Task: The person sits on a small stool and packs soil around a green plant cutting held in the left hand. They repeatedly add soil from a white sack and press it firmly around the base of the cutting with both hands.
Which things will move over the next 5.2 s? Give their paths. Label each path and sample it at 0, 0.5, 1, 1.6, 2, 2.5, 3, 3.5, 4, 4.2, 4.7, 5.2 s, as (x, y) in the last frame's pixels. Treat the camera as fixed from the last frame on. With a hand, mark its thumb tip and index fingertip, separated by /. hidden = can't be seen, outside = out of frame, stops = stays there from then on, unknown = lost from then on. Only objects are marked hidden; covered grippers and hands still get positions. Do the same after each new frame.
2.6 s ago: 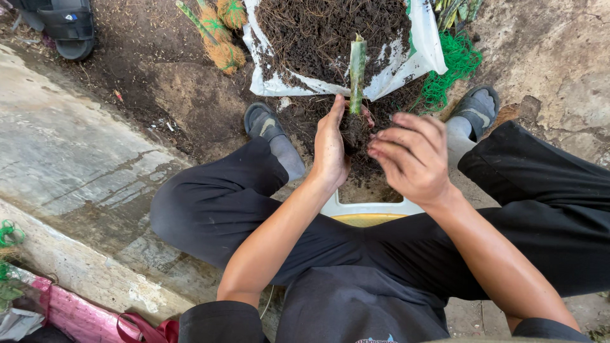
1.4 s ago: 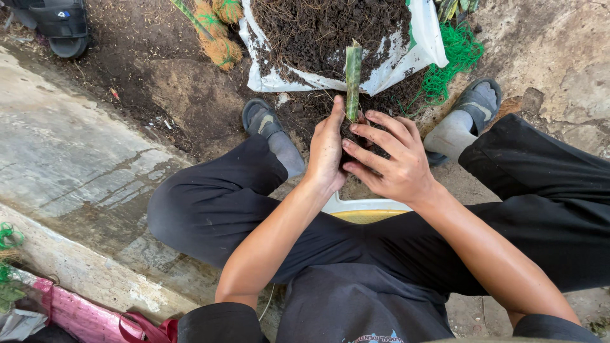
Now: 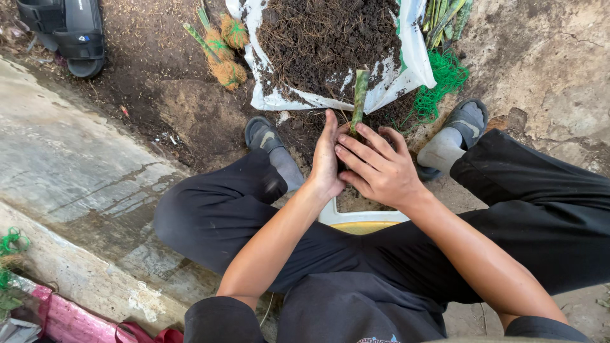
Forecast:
green plant cutting with soil ball: (356, 129) (348, 125) (399, 147) (334, 128) (351, 135) (384, 146) (394, 137) (298, 116) (253, 126) (242, 110) (230, 94) (245, 90)
left hand: (327, 114)/(359, 123) (326, 114)/(355, 119) (401, 168)/(385, 115) (319, 117)/(344, 133) (342, 124)/(359, 122) (377, 157)/(376, 127) (392, 151)/(370, 112) (306, 100)/(315, 116) (281, 129)/(279, 131) (274, 113)/(269, 113) (265, 97)/(256, 94) (270, 89)/(265, 85)
right hand: (342, 172)/(340, 148) (350, 166)/(356, 129) (414, 118)/(395, 116) (366, 150)/(362, 124) (364, 153)/(374, 109) (388, 140)/(361, 137) (398, 128)/(381, 130) (394, 111)/(394, 82) (362, 106)/(361, 100) (343, 98)/(341, 88) (308, 88)/(310, 73) (328, 98)/(326, 87)

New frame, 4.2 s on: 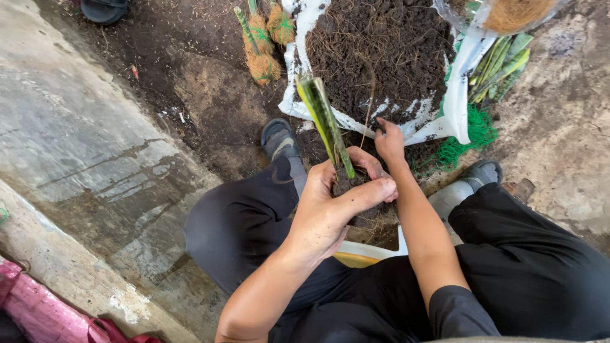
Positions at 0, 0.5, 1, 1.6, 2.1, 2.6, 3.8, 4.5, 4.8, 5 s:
green plant cutting with soil ball: (343, 167) (330, 144) (346, 141) (382, 163) (389, 170) (397, 189) (425, 205) (421, 195) (434, 207) (428, 205)
left hand: (385, 186)/(374, 180) (377, 163)/(363, 153) (379, 151)/(368, 140) (404, 156)/(396, 151) (396, 162)/(398, 163) (398, 159)/(408, 165) (407, 177)/(424, 192) (410, 187)/(434, 186) (410, 190)/(435, 196) (405, 187)/(427, 192)
right hand: (379, 129)/(378, 117) (344, 107)/(349, 92) (361, 123)/(362, 111) (439, 123)/(428, 122) (478, 224)/(461, 213) (422, 223)/(421, 205) (414, 252)/(420, 231) (454, 256)/(461, 228) (427, 244)/(428, 226) (423, 249)/(421, 228)

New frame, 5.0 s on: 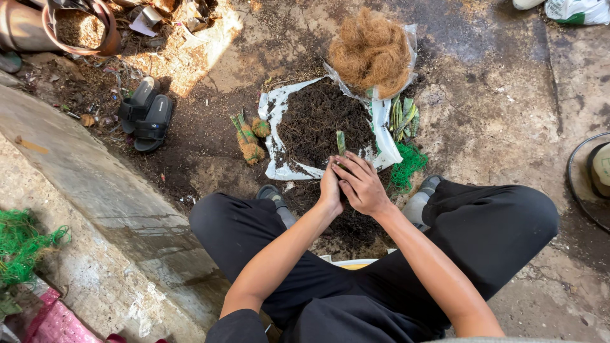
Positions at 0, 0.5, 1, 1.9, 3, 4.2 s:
left hand: (330, 159)/(347, 160) (337, 156)/(348, 162) (335, 152)/(347, 162) (336, 151)/(346, 166) (321, 146)/(338, 162) (332, 144)/(350, 163)
right hand: (345, 181)/(337, 166) (341, 190)/(336, 175) (338, 196)/(339, 172) (341, 185)/(338, 175) (337, 189)/(335, 166) (349, 181)/(341, 163)

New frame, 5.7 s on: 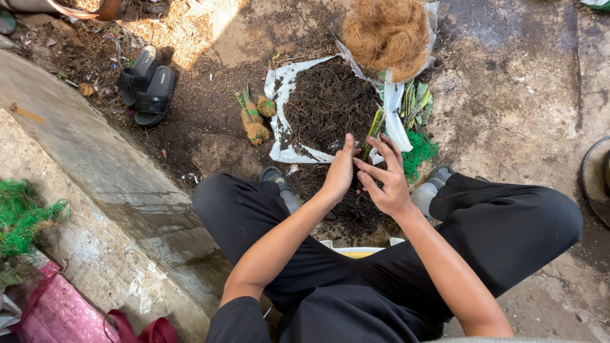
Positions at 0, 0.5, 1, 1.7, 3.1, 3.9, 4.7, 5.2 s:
green plant cutting with soil ball: (365, 154) (355, 149) (359, 150) (350, 152) (358, 135) (350, 147) stops
left hand: (347, 136)/(365, 165) (337, 135)/(362, 155) (342, 136)/(367, 155) (331, 136)/(352, 150) (342, 128)/(364, 140) (340, 132)/(355, 152) (343, 132)/(360, 144) (337, 131)/(352, 153)
right hand: (361, 174)/(355, 161) (355, 176)/(350, 161) (360, 175)/(356, 162) (353, 178)/(349, 163) (359, 171)/(371, 146) (353, 183)/(352, 150) (352, 180)/(357, 148) (355, 177)/(350, 154)

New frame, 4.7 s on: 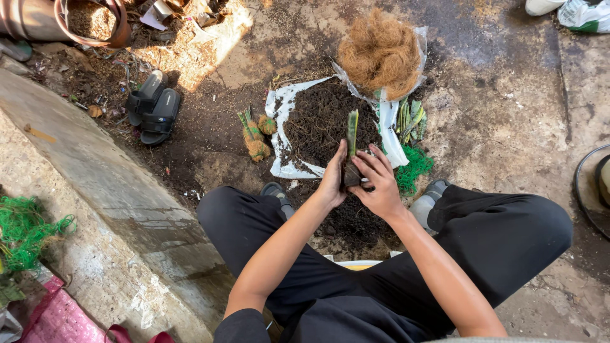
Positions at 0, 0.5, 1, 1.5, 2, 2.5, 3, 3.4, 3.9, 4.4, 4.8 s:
green plant cutting with soil ball: (351, 155) (347, 155) (343, 158) (331, 144) (295, 132) (312, 137) (314, 140) (319, 141) (336, 147) (356, 163) (348, 161)
left hand: (339, 143)/(356, 154) (334, 141)/(349, 162) (329, 141)/(350, 160) (312, 130)/(337, 144) (280, 125)/(300, 131) (303, 126)/(320, 141) (305, 134)/(320, 142) (310, 134)/(326, 144) (322, 138)/(345, 144) (346, 157)/(361, 167) (341, 154)/(355, 165)
right hand: (349, 189)/(353, 158) (352, 186)/(346, 163) (344, 193)/(348, 169) (344, 172)/(332, 157) (328, 141)/(328, 115) (345, 161)/(341, 155) (336, 170)/(331, 164) (348, 173)/(346, 171) (367, 131)/(362, 126) (364, 175)/(362, 164) (352, 188)/(350, 166)

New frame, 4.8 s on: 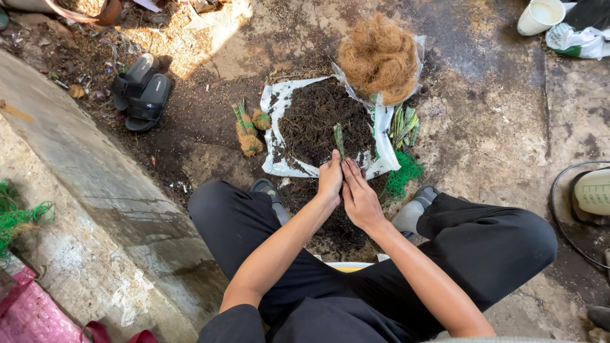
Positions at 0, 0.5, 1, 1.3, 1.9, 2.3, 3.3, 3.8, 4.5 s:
green plant cutting with soil ball: (341, 157) (350, 157) (347, 154) (348, 155) (347, 153) (343, 154) (354, 157) (351, 156) (331, 145)
left hand: (334, 151)/(347, 163) (334, 144)/(352, 158) (336, 145)/(352, 163) (340, 143)/(348, 168) (340, 142)/(347, 165) (334, 144)/(348, 160) (346, 148)/(362, 159) (356, 160)/(359, 158) (338, 145)/(339, 146)
right hand: (345, 184)/(344, 163) (357, 174)/(354, 157) (347, 187)/(351, 161) (346, 190)/(344, 167) (342, 190)/(342, 167) (346, 182)/(350, 157) (360, 179)/(363, 153) (352, 181)/(362, 156) (371, 176)/(369, 169)

